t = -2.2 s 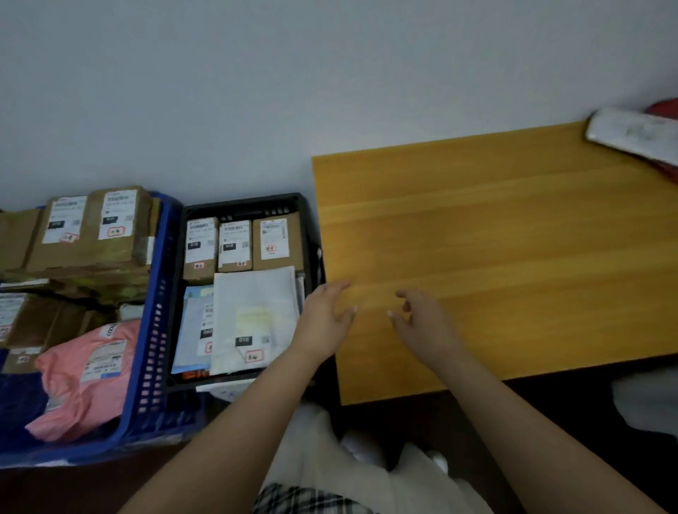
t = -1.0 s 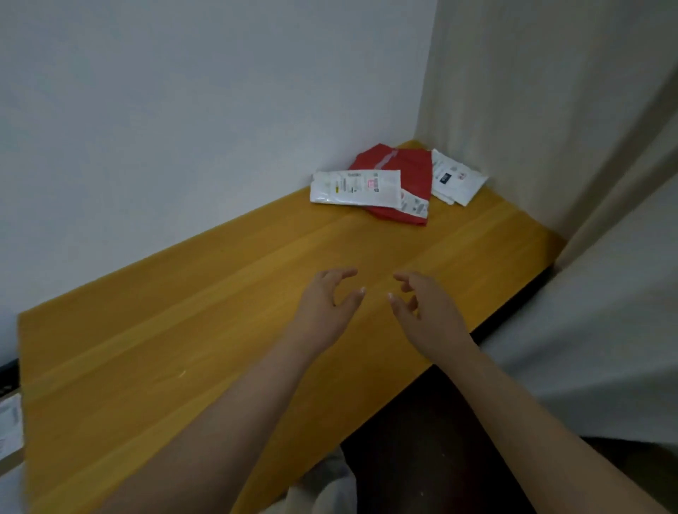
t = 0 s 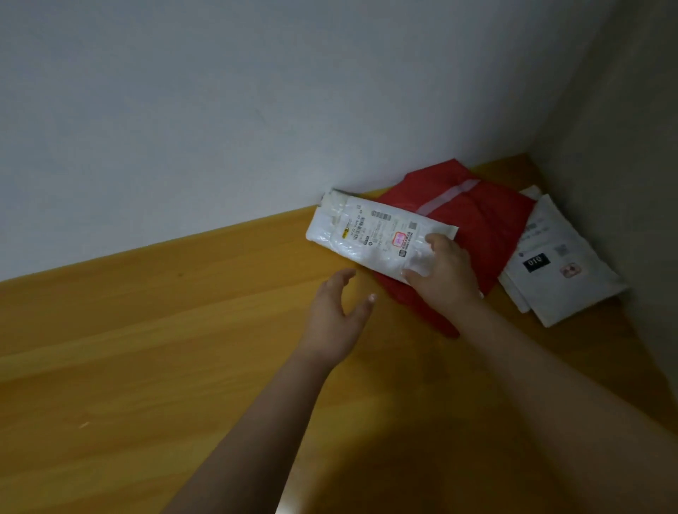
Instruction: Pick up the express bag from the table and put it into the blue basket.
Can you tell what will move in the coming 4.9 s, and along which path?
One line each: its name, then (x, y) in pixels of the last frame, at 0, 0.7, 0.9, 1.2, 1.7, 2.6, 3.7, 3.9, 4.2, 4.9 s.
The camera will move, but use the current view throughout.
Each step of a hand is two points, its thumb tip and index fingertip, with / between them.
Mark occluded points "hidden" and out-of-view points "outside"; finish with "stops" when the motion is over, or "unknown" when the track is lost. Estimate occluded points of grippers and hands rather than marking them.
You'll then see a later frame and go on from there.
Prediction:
long narrow white express bag: (379, 237) (354, 260) (305, 280) (223, 320) outside outside outside outside outside outside
left hand: (371, 294)/(354, 268) (344, 286)/(315, 279) (301, 308)/(288, 299) (171, 409)/(145, 377) outside outside outside outside outside outside
right hand: (400, 270)/(427, 237) (387, 256)/(384, 254) (339, 298)/(338, 285) (227, 379)/(202, 339) outside outside outside outside outside outside

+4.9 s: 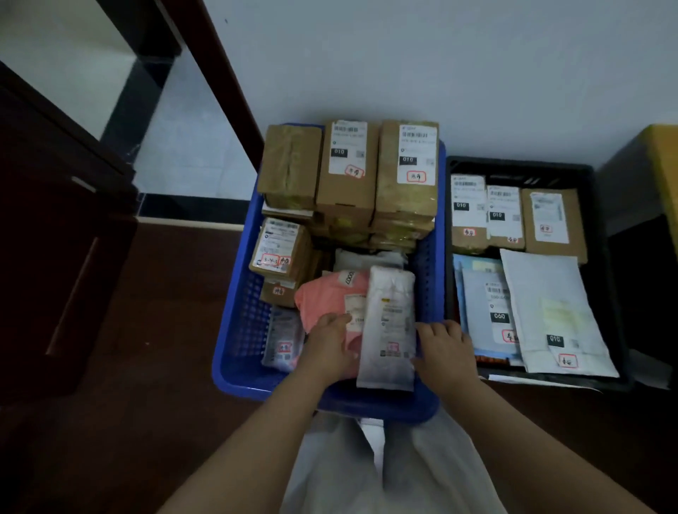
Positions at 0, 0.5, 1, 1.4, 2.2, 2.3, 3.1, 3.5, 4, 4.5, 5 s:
left hand: (356, 352)/(350, 314) (402, 311)/(406, 270) outside unknown
right hand: (414, 348)/(418, 319) (438, 311)/(458, 278) outside unknown

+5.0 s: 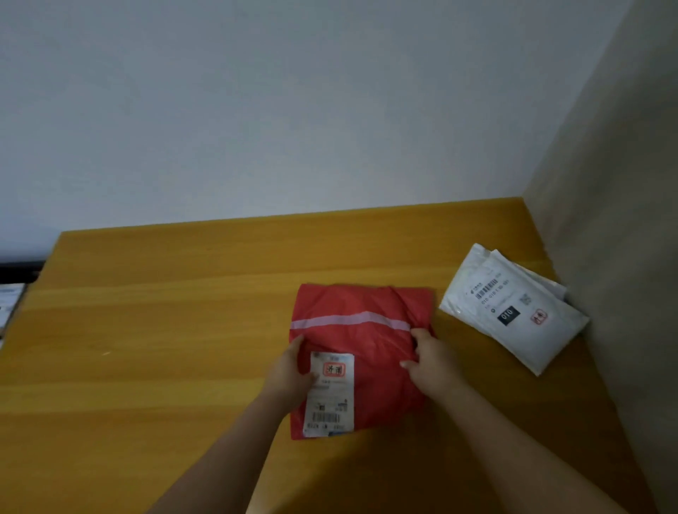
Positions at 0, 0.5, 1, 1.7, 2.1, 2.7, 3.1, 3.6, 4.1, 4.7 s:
red express bag with tape stripe: (360, 355) (220, 350) outside outside outside outside outside outside outside outside
left hand: (314, 371)/(300, 331) (99, 418)/(89, 366) outside outside outside outside outside outside outside outside
right hand: (401, 361)/(410, 334) (232, 370)/(244, 335) outside outside outside outside outside outside outside outside

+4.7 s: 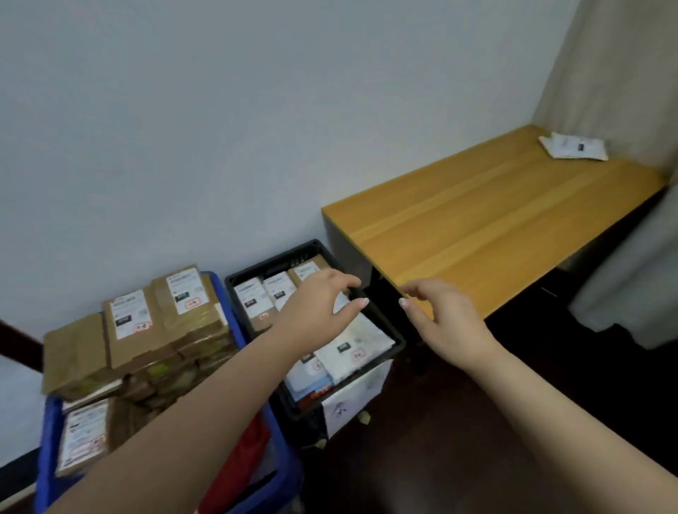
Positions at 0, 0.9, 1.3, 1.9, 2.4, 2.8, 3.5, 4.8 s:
small white padded express bag: (579, 146) (579, 146) (579, 146) (579, 146) (579, 146) (579, 146) (582, 147) (557, 159)
left hand: (365, 296)/(363, 279) (625, 232)/(606, 228) (661, 177)/(645, 177) (658, 148)/(640, 147) (624, 131)/(607, 128) (595, 139)/(576, 136) (580, 147)/(558, 142) (557, 178)/(540, 170)
right hand: (403, 300)/(401, 286) (660, 239)/(652, 234) outside/(674, 186) outside/(677, 145) (643, 138)/(635, 140) (611, 143)/(607, 142) (586, 150)/(588, 136) (568, 163)/(573, 157)

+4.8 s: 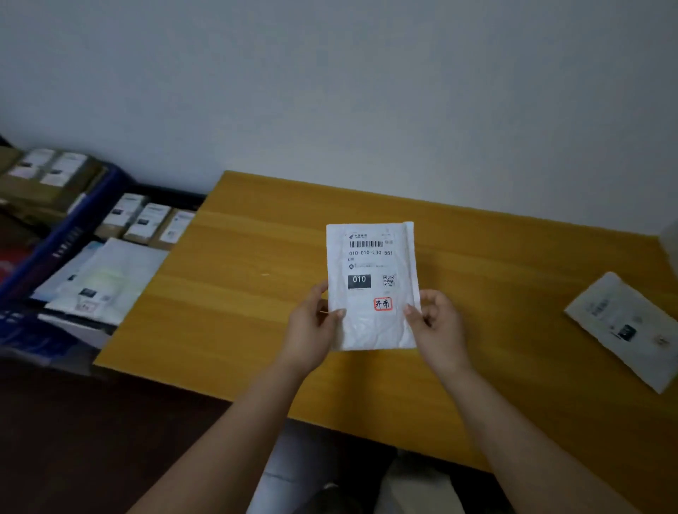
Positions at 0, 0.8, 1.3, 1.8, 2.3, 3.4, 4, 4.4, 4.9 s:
small white padded express bag: (372, 285) (101, 271) outside outside outside outside stops
left hand: (338, 309)/(333, 281) (61, 296)/(54, 277) outside outside outside outside outside outside outside/(0, 405)
right hand: (403, 306)/(411, 302) (130, 274)/(133, 268) outside outside outside outside outside outside outside

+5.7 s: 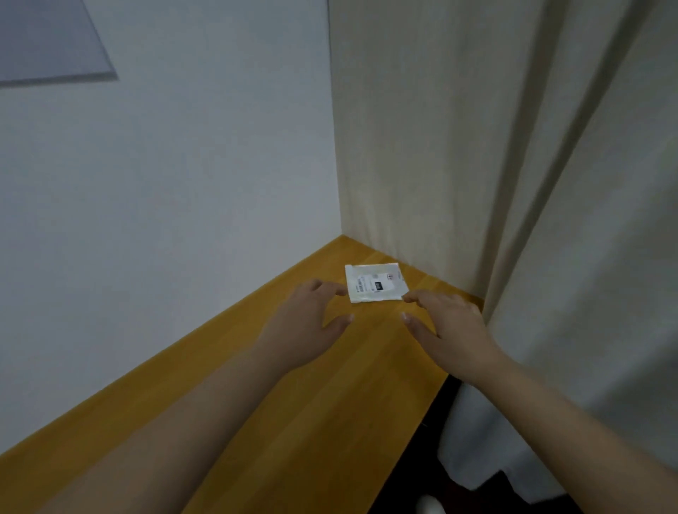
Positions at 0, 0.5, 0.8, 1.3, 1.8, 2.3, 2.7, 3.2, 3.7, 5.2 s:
white express bag with printed corner numbers: (376, 282) (376, 282) (376, 282) (376, 288) (357, 306) (273, 365) outside outside hidden hidden
left hand: (353, 311)/(350, 285) (381, 271)/(368, 257) (382, 282)/(367, 271) (367, 283)/(350, 278) (345, 311)/(323, 310) (269, 401)/(240, 389) outside outside unknown
right hand: (402, 310)/(401, 293) (416, 260)/(412, 255) (403, 274)/(400, 269) (379, 279)/(378, 262) (362, 290)/(363, 292) (290, 341)/(288, 324) outside outside outside unknown

